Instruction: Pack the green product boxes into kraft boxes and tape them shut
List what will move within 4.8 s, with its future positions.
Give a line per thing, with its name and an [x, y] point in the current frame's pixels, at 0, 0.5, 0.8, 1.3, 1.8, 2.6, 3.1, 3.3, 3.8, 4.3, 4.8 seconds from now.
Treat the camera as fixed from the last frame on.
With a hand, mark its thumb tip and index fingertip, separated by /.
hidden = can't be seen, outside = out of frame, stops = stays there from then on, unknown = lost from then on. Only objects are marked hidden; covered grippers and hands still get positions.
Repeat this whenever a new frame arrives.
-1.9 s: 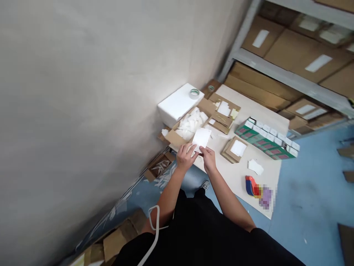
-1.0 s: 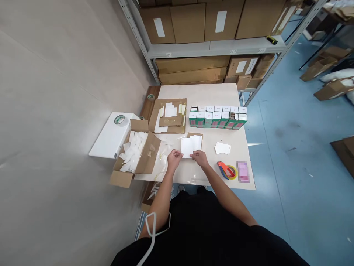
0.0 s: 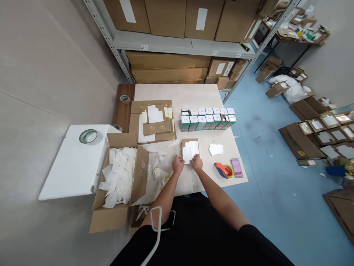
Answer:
white shipping label: [188, 154] [188, 155] [190, 151] [180, 151] [171, 152] hidden hidden hidden hidden hidden hidden
small kraft box: [190, 150] [190, 150] [190, 150] [183, 152] [179, 153] [188, 157] [153, 205] outside outside outside outside
left hand: [183, 161]/[182, 159] [184, 160]/[181, 159] [190, 160]/[189, 151] [182, 160]/[178, 152] [180, 163]/[173, 155] [195, 171]/[181, 163] [172, 227]/[146, 224] outside outside outside outside
right hand: [192, 161]/[193, 158] [191, 160]/[193, 158] [193, 162]/[197, 160] [188, 166]/[190, 160] [186, 163]/[189, 158] [201, 165]/[200, 160] [178, 210]/[173, 198] outside/[147, 258] outside unknown

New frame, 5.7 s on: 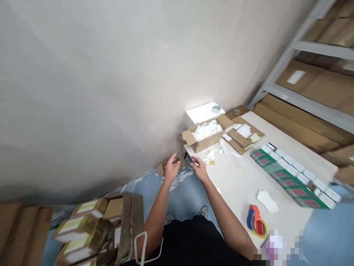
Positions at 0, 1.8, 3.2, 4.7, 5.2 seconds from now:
orange and blue tape dispenser: [257, 222] [256, 215] [265, 174] [229, 127] [204, 115]
left hand: [180, 161]/[177, 154] [261, 173]/[263, 170] [277, 166]/[271, 167] [215, 108]/[214, 95] unknown
right hand: [191, 163]/[191, 157] [259, 210]/[259, 211] [263, 177]/[266, 171] [225, 127]/[229, 126] [201, 117]/[204, 116]

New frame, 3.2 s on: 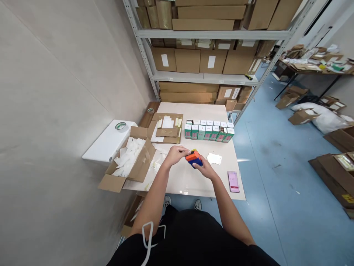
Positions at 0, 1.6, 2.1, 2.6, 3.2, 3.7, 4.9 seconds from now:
orange and blue tape dispenser: [194, 158] [139, 143] [110, 148] [99, 152] [103, 147] stops
left hand: [191, 152]/[191, 153] [93, 150]/[73, 139] unknown
right hand: [194, 164]/[194, 155] [136, 149]/[141, 143] [109, 154]/[112, 149] [99, 155]/[99, 148] [153, 144]/[156, 137] [191, 144]/[193, 137] [186, 139]/[187, 136]

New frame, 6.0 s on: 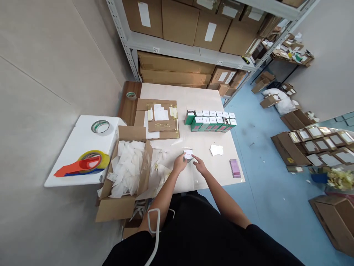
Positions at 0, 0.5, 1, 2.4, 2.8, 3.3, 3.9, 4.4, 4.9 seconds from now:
pink tumbler with steel rim: hidden hidden hidden hidden [188, 159] [188, 159] [188, 159] [189, 159] [202, 148]
left hand: [186, 159]/[186, 152] [185, 159]/[183, 151] [189, 162]/[191, 151] [183, 154]/[185, 151] [184, 155]/[185, 151] [184, 157]/[186, 154] [187, 165]/[186, 152] [188, 166]/[187, 154] [189, 162]/[180, 147]
right hand: [194, 163]/[191, 156] [194, 160]/[193, 151] [195, 162]/[193, 152] [190, 162]/[190, 154] [193, 157]/[192, 156] [196, 158]/[194, 156] [188, 162]/[191, 157] [188, 162]/[191, 157] [205, 143]/[203, 132]

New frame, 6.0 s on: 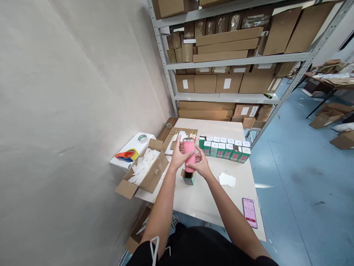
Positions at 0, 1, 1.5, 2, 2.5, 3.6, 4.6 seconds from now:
pink tumbler with steel rim: [189, 154] [178, 148] [173, 152] [180, 159] [186, 163] [188, 174] [188, 174]
left hand: [194, 151]/[180, 135] [177, 144]/[168, 129] [171, 148]/[170, 134] [180, 153]/[178, 141] [186, 164]/[185, 154] unknown
right hand: [186, 165]/[196, 145] [173, 159]/[189, 140] [167, 161]/[183, 143] [178, 165]/[190, 150] [190, 173]/[195, 167] [189, 180]/[192, 171] [188, 181]/[190, 172]

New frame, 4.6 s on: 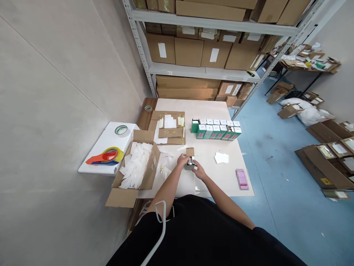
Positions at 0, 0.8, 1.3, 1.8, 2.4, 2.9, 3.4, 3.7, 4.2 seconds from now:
green product box with white top: [190, 163] [190, 165] [190, 164] [190, 163] [191, 161] [185, 157] [179, 151] [178, 153] [171, 154]
left hand: [189, 159]/[187, 156] [186, 161]/[188, 160] [188, 167]/[190, 162] [188, 167]/[191, 162] [189, 168]/[191, 163] [184, 159]/[186, 154] [180, 156]/[181, 152] [175, 156]/[175, 148] [132, 157]/[131, 149]
right hand: [193, 170]/[192, 160] [195, 170]/[195, 162] [194, 172]/[192, 163] [194, 172]/[192, 163] [197, 172]/[193, 164] [191, 162]/[188, 154] [186, 159]/[183, 149] [186, 155]/[185, 149] [154, 160]/[151, 156]

